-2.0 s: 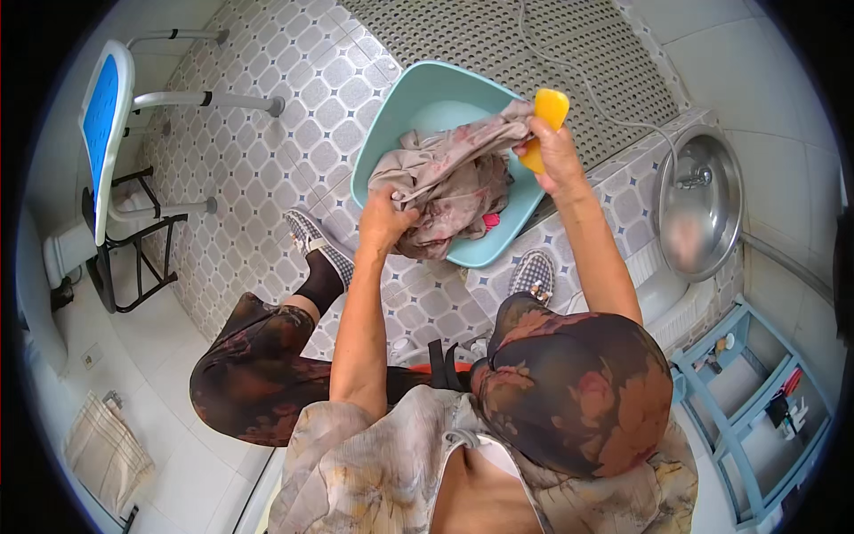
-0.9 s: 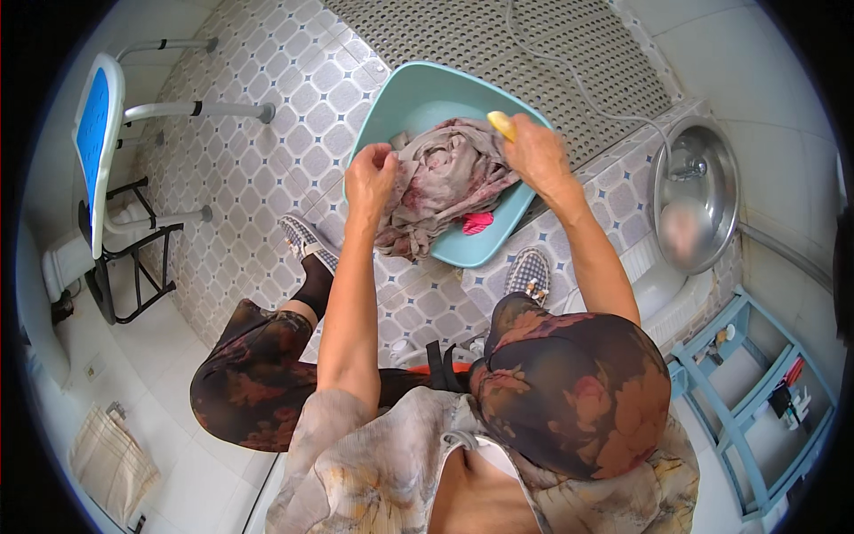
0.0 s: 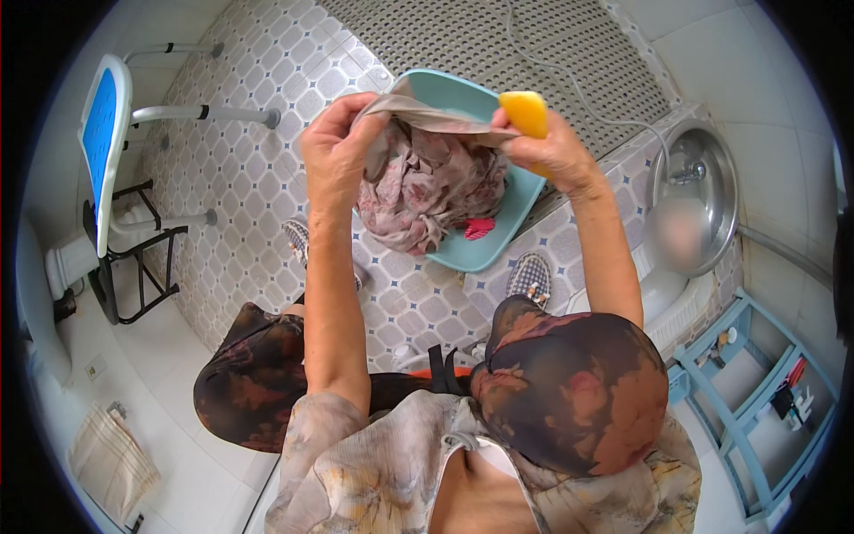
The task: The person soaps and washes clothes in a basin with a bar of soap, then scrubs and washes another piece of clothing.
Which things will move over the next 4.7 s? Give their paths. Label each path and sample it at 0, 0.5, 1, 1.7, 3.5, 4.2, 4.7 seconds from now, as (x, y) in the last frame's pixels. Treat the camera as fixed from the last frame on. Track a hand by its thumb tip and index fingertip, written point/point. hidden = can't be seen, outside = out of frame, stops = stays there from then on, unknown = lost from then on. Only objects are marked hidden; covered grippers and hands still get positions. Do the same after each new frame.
yellow soap bar: (527, 120) (505, 153) (474, 150) (407, 217) (393, 180) stops
gray-pink floral garment: (427, 180) (446, 178) (435, 175) (452, 155) stops
left hand: (381, 116)/(380, 99) (400, 184)/(391, 179) (476, 222)/(482, 207) (391, 168)/(425, 148) (403, 165)/(412, 160) (433, 155)/(457, 160) (425, 174)/(444, 171)
right hand: (506, 150)/(495, 128) (502, 167)/(508, 153) (460, 170)/(464, 172) (404, 231)/(399, 199) (396, 216)/(405, 211) (437, 174)/(439, 170) (415, 187)/(428, 184)

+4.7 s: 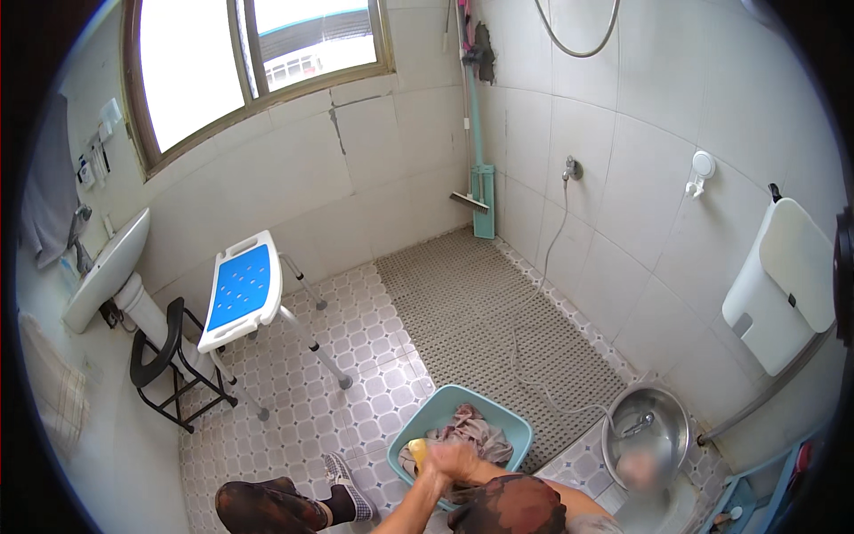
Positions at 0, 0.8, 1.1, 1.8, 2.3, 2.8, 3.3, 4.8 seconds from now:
gray-pink floral garment: (468, 437) (480, 433) (482, 448) (464, 458) (473, 437) (482, 440) (473, 459) (466, 449)
left hand: (447, 446)/(459, 447) (487, 453)/(487, 446) (461, 440)/(473, 437) (455, 437)/(457, 433) (432, 430)/(436, 436) (439, 443)/(449, 443) (454, 435)/(466, 440) (423, 434)/(430, 442)
right hand: (440, 451)/(448, 453) (469, 431)/(467, 427) (460, 435)/(462, 433) (463, 413)/(461, 425) (438, 442)/(441, 443) (438, 462)/(442, 457) (451, 429)/(458, 436) (441, 440)/(446, 449)

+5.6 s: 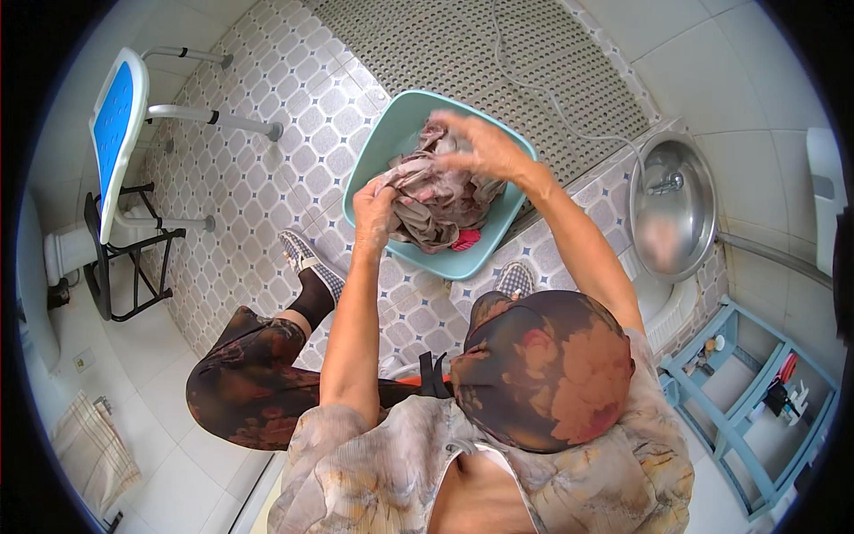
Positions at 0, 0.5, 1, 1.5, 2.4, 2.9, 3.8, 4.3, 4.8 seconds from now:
gray-pink floral garment: (436, 191) (443, 185) (454, 185) (443, 195) (458, 175) (455, 175) (398, 161) (435, 185) (435, 185)
left hand: (398, 186)/(408, 177) (404, 194)/(407, 197) (411, 175)/(427, 173) (397, 165)/(412, 169) (389, 182)/(409, 170) (413, 172)/(432, 168) (311, 137)/(335, 116) (385, 170)/(413, 164) (406, 182)/(424, 168)
right hand: (440, 158)/(440, 130) (462, 129)/(453, 122) (395, 185)/(405, 181) (422, 178)/(433, 170) (382, 249)/(386, 209) (386, 224)/(396, 214) (437, 207)/(434, 172) (382, 238)/(390, 229) (406, 193)/(424, 183)

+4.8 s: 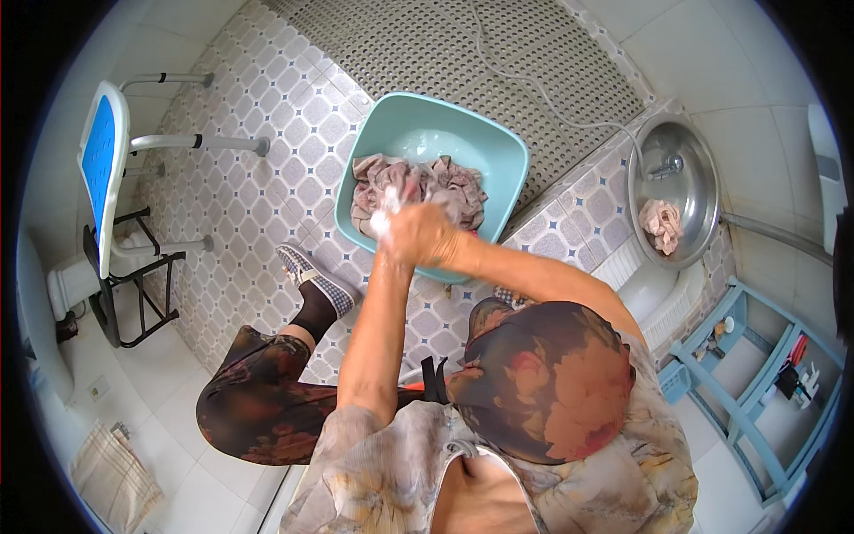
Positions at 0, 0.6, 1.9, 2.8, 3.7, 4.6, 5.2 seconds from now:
gray-pink floral garment: (424, 190) (394, 184) (409, 196) (428, 189) (411, 209) (428, 207) (423, 202)
left hand: (394, 190)/(412, 173) (369, 192)/(365, 148) (342, 216)/(340, 192) (403, 184)/(422, 178) (391, 219)/(396, 190) (390, 169)/(403, 164) (395, 160)/(404, 164)
right hand: (396, 200)/(413, 188) (438, 193)/(432, 161) (470, 187)/(471, 162) (379, 202)/(392, 196) (424, 212)/(413, 183) (404, 186)/(412, 182) (420, 178)/(410, 162)

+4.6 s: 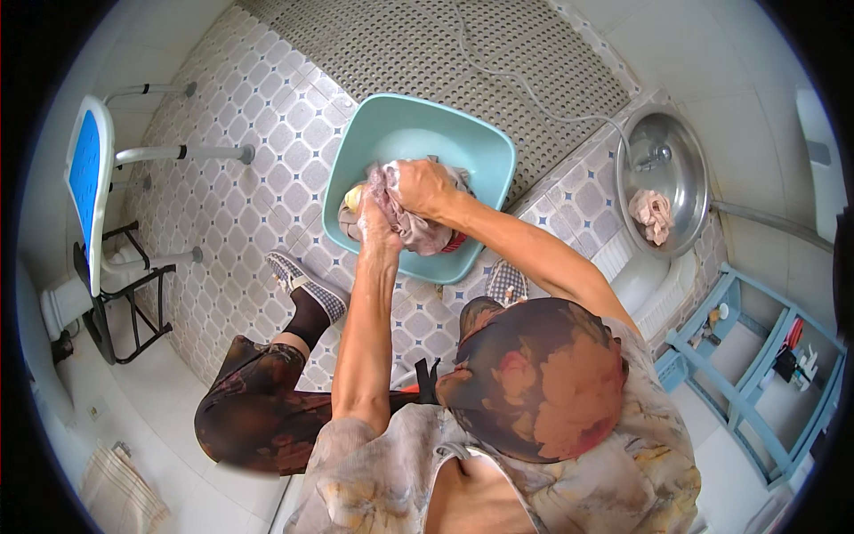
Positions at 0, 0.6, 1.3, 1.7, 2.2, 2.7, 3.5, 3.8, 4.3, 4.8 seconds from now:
gray-pink floral garment: (414, 210) (408, 205) (430, 185) (417, 197) (419, 204) (422, 192) (425, 186) (420, 196) (425, 195) (407, 202)
left hand: (373, 174)/(387, 168) (377, 165)/(386, 168) (389, 178)/(390, 169) (373, 174)/(386, 168) (383, 176)/(397, 178) (418, 181)/(410, 164) (380, 194)/(384, 185) (351, 185)/(366, 175) (392, 198)/(399, 195) (359, 170)/(371, 166)
right hand: (388, 190)/(396, 185) (404, 181)/(393, 166) (449, 120)/(448, 108) (362, 220)/(374, 202) (409, 168)/(420, 162) (398, 157)/(391, 140) (443, 142)/(436, 138) (350, 273)/(365, 250) (385, 201)/(390, 195) (403, 220)/(414, 202)

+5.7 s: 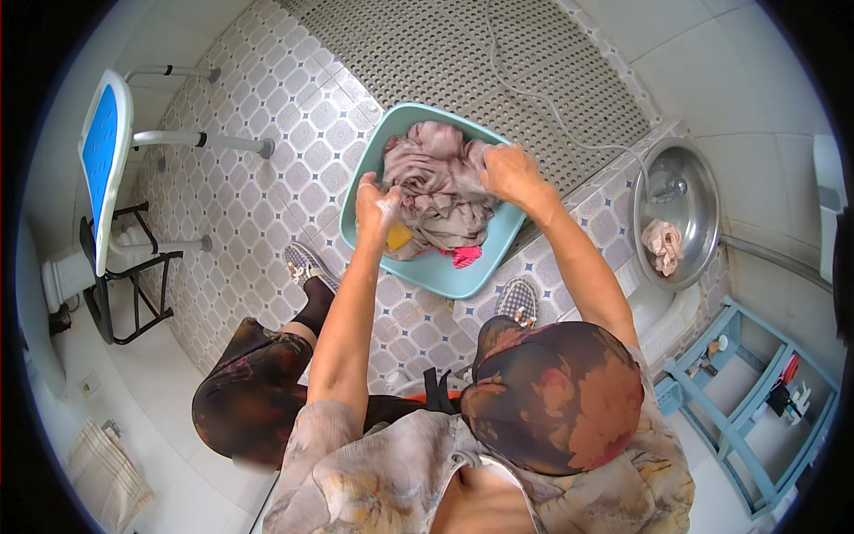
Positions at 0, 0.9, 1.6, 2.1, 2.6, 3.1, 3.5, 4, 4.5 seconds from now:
gray-pink floral garment: (436, 186) (442, 206) (438, 201) (429, 203) (429, 208) (453, 197) (441, 202) (436, 212) (439, 197)
left hand: (392, 183)/(375, 170) (422, 165)/(418, 158) (421, 212)/(429, 180) (411, 183)/(404, 158) (412, 217)/(406, 177) (430, 180)/(427, 165) (430, 214)/(415, 164) (432, 193)/(429, 177) (417, 226)/(421, 184)
right hand: (477, 174)/(479, 152) (445, 158)/(449, 151) (433, 218)/(427, 202) (422, 137)/(424, 148) (412, 220)/(409, 203) (464, 147)/(466, 138) (434, 188)/(439, 174) (436, 187)/(445, 186) (433, 154)/(438, 137)

